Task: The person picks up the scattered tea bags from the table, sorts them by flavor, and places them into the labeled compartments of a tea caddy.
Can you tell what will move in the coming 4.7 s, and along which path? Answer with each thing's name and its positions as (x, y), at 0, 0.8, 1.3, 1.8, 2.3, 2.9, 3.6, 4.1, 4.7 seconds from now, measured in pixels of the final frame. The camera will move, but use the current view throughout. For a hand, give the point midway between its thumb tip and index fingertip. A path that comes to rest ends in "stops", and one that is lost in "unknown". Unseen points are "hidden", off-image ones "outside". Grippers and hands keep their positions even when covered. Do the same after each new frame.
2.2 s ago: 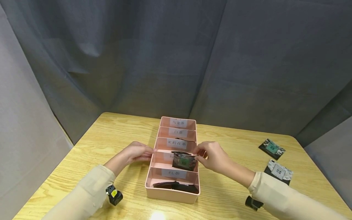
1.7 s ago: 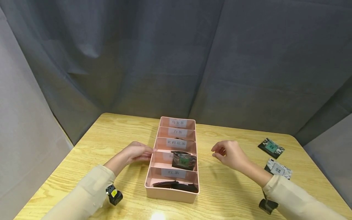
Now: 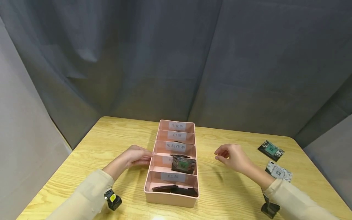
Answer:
black and white tea bag: (278, 174) (278, 174) (278, 174) (278, 174) (276, 174) (269, 170) (251, 165) (240, 162) (228, 156)
right hand: (220, 155) (249, 158) (266, 163) (277, 165) (282, 168) (276, 165) (258, 160) (245, 155) (235, 149)

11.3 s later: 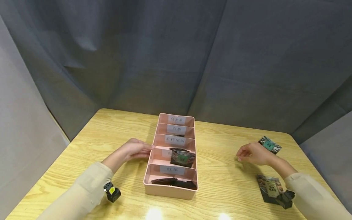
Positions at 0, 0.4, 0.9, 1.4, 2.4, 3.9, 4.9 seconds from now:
black tea bag with yellow label: (272, 189) (272, 189) (272, 189) (272, 189) (262, 185) (240, 169) (224, 146)
right hand: (241, 158) (253, 166) (268, 172) (272, 177) (265, 175) (243, 160) (230, 138)

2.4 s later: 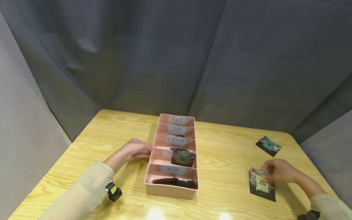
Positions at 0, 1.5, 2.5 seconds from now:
black tea bag with yellow label: (262, 185) (240, 168) (224, 146)
right hand: (265, 175) (243, 160) (230, 138)

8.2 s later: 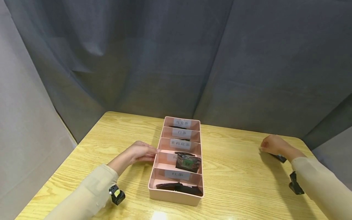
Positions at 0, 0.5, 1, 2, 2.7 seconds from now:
black tea bag with green label: (278, 155) hidden hidden (247, 153) (244, 153)

